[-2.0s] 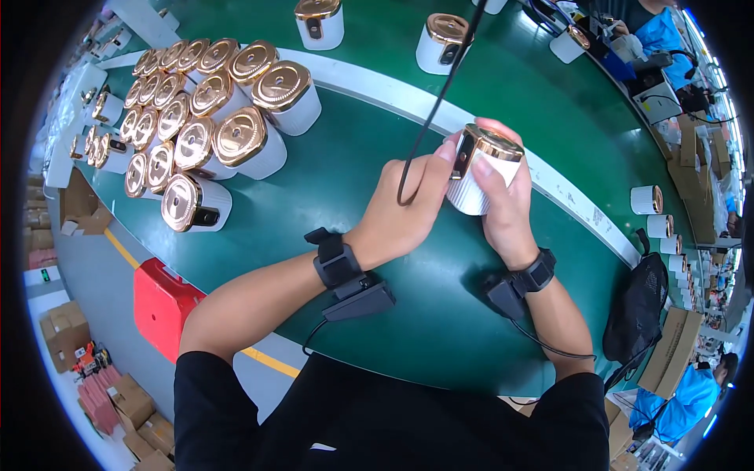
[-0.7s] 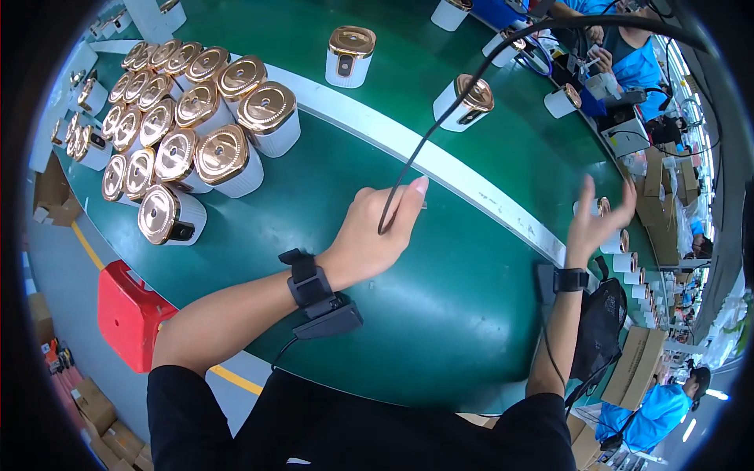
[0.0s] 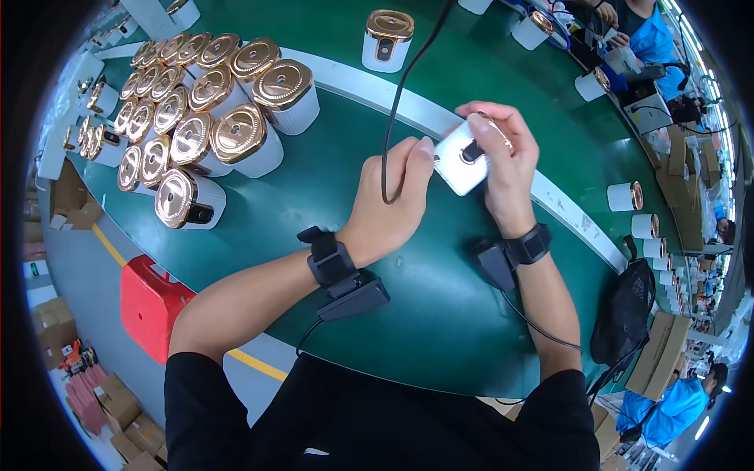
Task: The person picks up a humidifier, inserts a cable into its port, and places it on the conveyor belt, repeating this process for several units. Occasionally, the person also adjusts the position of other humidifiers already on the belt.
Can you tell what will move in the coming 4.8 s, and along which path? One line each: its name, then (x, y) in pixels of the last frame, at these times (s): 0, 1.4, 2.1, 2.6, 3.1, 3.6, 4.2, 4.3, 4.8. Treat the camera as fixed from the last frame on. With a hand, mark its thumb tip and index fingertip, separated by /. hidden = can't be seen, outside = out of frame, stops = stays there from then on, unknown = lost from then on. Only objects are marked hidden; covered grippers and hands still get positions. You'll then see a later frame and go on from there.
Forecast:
black charging cable: (390, 124) (405, 137) (347, 127) (369, 123) (433, 136) (430, 141) (425, 141) (435, 131) (402, 113)
white humidifier with gold lid: (470, 155) (469, 178) (641, 216) stops
white humidifier with gold lid: (593, 84) (593, 84) (593, 84) (613, 133) (493, 176) (489, 180) (479, 183) (491, 181) (631, 200)
left hand: (424, 145)/(418, 180) (433, 155)/(425, 183) (413, 151)/(398, 182) (433, 153)/(424, 183) (443, 170)/(428, 194) (441, 165)/(429, 194) (442, 164)/(430, 197) (445, 165)/(431, 199) (440, 164)/(425, 203)
right hand: (478, 125)/(471, 111) (459, 120)/(465, 132) (633, 144)/(650, 155) (607, 131)/(599, 123) (471, 166)/(482, 131) (482, 160)/(490, 122) (478, 157)/(479, 128) (478, 159)/(484, 129) (634, 188)/(644, 195)

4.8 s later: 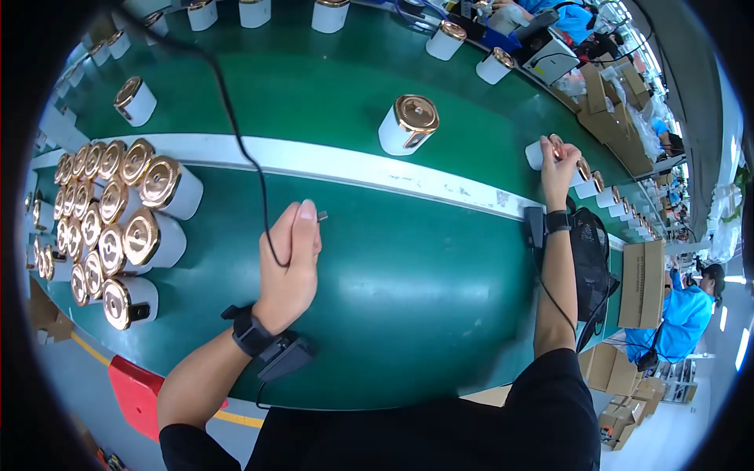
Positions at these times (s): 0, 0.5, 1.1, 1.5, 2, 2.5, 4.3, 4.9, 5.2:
black charging cable: (258, 172) (236, 200) (298, 196) (287, 194) (294, 204) hidden (282, 187) (310, 193) (302, 185)
white humidifier with gold lid: (542, 153) (556, 164) stops
white humidifier with gold lid: (495, 65) (509, 70) (356, 223) (352, 222) (354, 223) (420, 197) (579, 177) stops
white humidifier with gold lid: (409, 125) (409, 125) (409, 125) (409, 125) (409, 125) (409, 125) (341, 223) (348, 229) (375, 227)
left hand: (306, 206)/(309, 245) (298, 214)/(301, 246) (324, 226)/(316, 258) (323, 224)/(322, 250) (325, 225)/(324, 253) (299, 214)/(305, 253) (318, 216)/(321, 248) (326, 217)/(329, 248) (325, 223)/(333, 250)
right hand: (547, 137)/(561, 141) (502, 66)/(510, 63) (359, 207)/(359, 167) (348, 210)/(362, 163) (344, 209)/(353, 170) (423, 176)/(443, 145) (329, 190)/(344, 165) (335, 187)/(354, 169) (357, 201)/(385, 176)

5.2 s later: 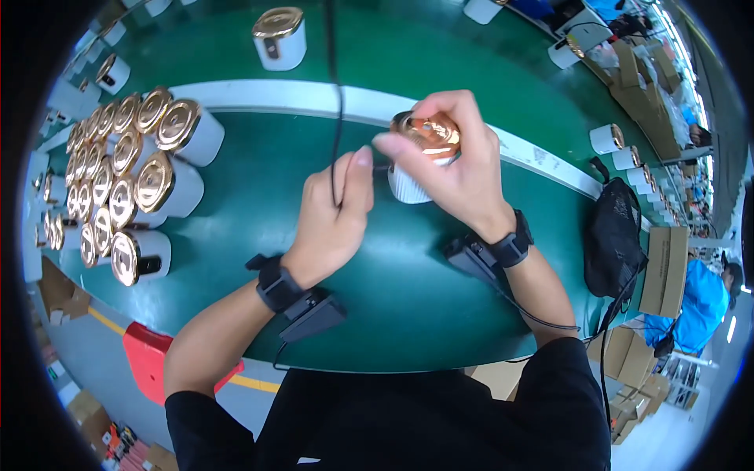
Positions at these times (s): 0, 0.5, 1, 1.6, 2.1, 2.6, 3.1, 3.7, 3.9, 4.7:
black charging cable: (341, 118) (246, 101) (218, 134) (260, 119) (300, 113) (327, 111) (327, 117) (282, 93) (263, 115) (300, 115)
white humidifier with gold lid: (422, 155) (475, 125) (619, 137) stops
white humidifier with gold lid: (565, 52) (565, 52) (565, 52) (463, 84) (391, 133) (382, 139) (375, 145) (588, 107) (586, 118) (625, 144)
white humidifier with gold lid: (483, 7) (483, 7) (483, 7) (483, 7) (483, 7) (483, 7) (483, 7) (483, 7) (483, 7) (421, 148)
left hand: (364, 156)/(369, 189) (323, 139)/(329, 180) (302, 133)/(304, 176) (333, 135)/(340, 179) (348, 146)/(351, 191) (348, 148)/(361, 183) (349, 150)/(361, 178) (329, 129)/(332, 177) (326, 132)/(327, 179) (356, 151)/(351, 202)
right hand: (402, 133)/(432, 110) (429, 112)/(461, 92) (580, 69)/(605, 80) (457, 70)/(477, 44) (365, 125)/(393, 78) (365, 122)/(387, 90) (367, 124)/(382, 97) (582, 90)/(602, 103) (586, 100)/(607, 110) (440, 127)/(412, 108)

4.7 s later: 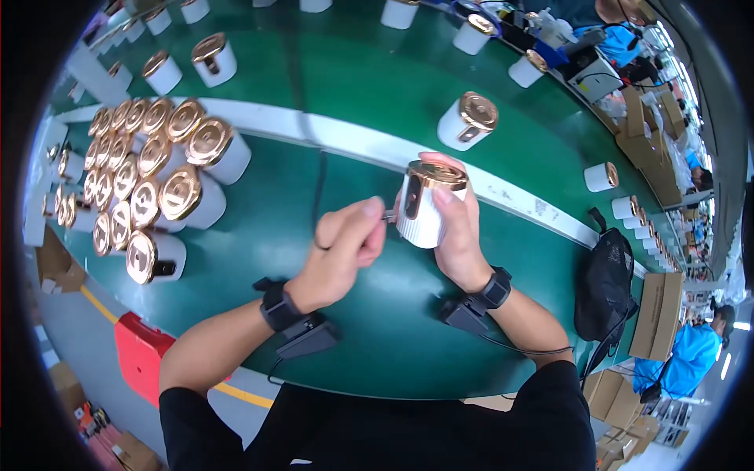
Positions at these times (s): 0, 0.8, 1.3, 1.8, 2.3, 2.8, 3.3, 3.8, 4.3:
black charging cable: (323, 159) (362, 164) (357, 165) (361, 160) (292, 134) (289, 161) (297, 163) (343, 160) (366, 162)
white humidifier with gold lid: (429, 203) (412, 214) (410, 213) (419, 217) (592, 174) (604, 184) stops
white humidifier with gold lid: (528, 68) (528, 68) (528, 68) (528, 68) (528, 68) (594, 85) (410, 199) (396, 202) (405, 200)
left hand: (370, 200)/(361, 245) (380, 207)/(370, 253) (379, 201)/(363, 246) (383, 202)/(375, 250) (350, 177)/(332, 222) (348, 191)/(332, 225) (359, 201)/(350, 244) (367, 195)/(360, 240) (372, 198)/(369, 241)
right hand: (449, 185)/(424, 161) (410, 201)/(415, 167) (406, 197)/(417, 166) (417, 195)/(433, 162) (596, 156)/(614, 166) (592, 88)/(591, 83) (394, 199)/(402, 156) (390, 198)/(409, 154) (394, 191)/(410, 159)

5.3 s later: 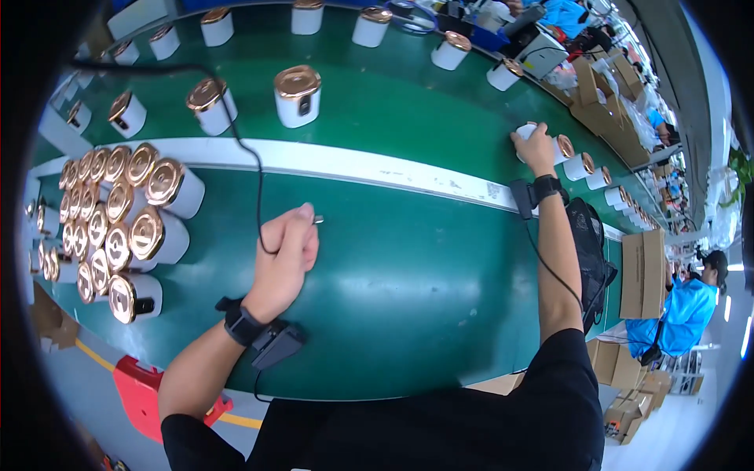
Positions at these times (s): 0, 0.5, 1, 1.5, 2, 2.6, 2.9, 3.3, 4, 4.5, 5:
black charging cable: (257, 160) (246, 180) (269, 185) (292, 181) (241, 172) (218, 204) (235, 181) (254, 186) (283, 187) (245, 162) (210, 207)
white humidifier with gold lid: (527, 138) (342, 186) (335, 210) (336, 218) (532, 140) (560, 159) stops
white humidifier with gold lid: (504, 74) (504, 74) (504, 74) (504, 74) (504, 74) (530, 93) (484, 96) (328, 209) (313, 218) (557, 145) (559, 159)
white humidifier with gold lid: (451, 51) (451, 51) (451, 51) (451, 51) (451, 51) (451, 51) (451, 51) (451, 51) (451, 51) (451, 51) (516, 83)
left hand: (302, 207)/(294, 248) (292, 201)/(293, 243) (301, 206)/(297, 254) (312, 213)/(319, 264) (278, 195)/(280, 245) (287, 210)/(281, 251) (291, 200)/(286, 247) (299, 208)/(299, 260) (304, 217)/(311, 251) (285, 196)/(286, 243) (280, 208)/(279, 252)
right hand: (510, 131)/(532, 124) (375, 154)/(324, 159) (358, 211)/(319, 168) (342, 220)/(326, 162) (522, 133)/(541, 121) (528, 87)/(542, 102) (493, 94)/(482, 83) (323, 206)/(335, 163) (314, 210)/(334, 171) (552, 132)/(577, 134) (516, 85)/(533, 92)

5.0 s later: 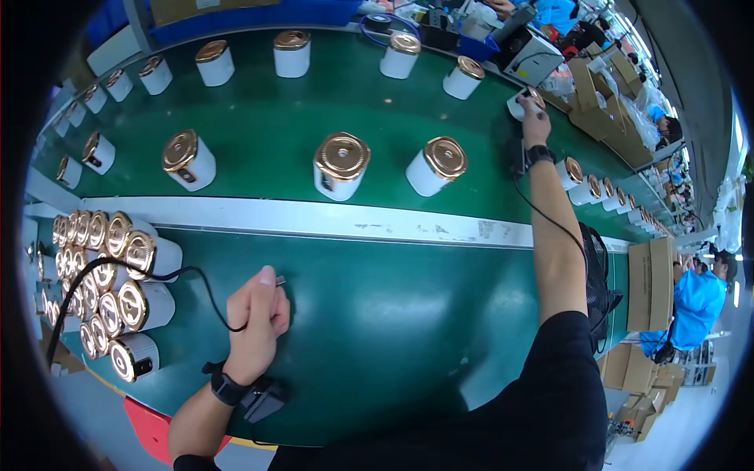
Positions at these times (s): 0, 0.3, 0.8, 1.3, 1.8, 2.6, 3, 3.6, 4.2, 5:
black charging cable: (194, 270) (221, 246) (228, 265) (252, 254) (265, 253) (203, 237) (217, 226) (224, 264) (254, 254) (184, 256)
white humidifier with gold lid: (525, 104) (507, 139) (285, 315) (276, 321) (288, 318) (563, 208) stops
white humidifier with gold lid: (436, 166) (436, 166) (436, 166) (436, 166) (436, 166) (436, 166) (509, 197) (304, 297) (305, 300) (554, 175)
left hand: (266, 268)/(270, 312) (276, 268)/(283, 317) (280, 286)/(289, 332) (290, 280)/(309, 315) (292, 280)/(309, 316) (268, 263)/(271, 309) (274, 262)/(275, 310) (279, 279)/(286, 324) (289, 281)/(308, 312) (257, 262)/(260, 309)
right hand: (524, 101)/(542, 107) (545, 115)/(525, 98) (303, 283)/(330, 202) (296, 277)/(322, 210) (302, 269)/(321, 222) (564, 163)/(587, 159) (507, 179)/(515, 155) (301, 268)/(316, 216) (294, 279)/(312, 228) (560, 131)/(585, 133)

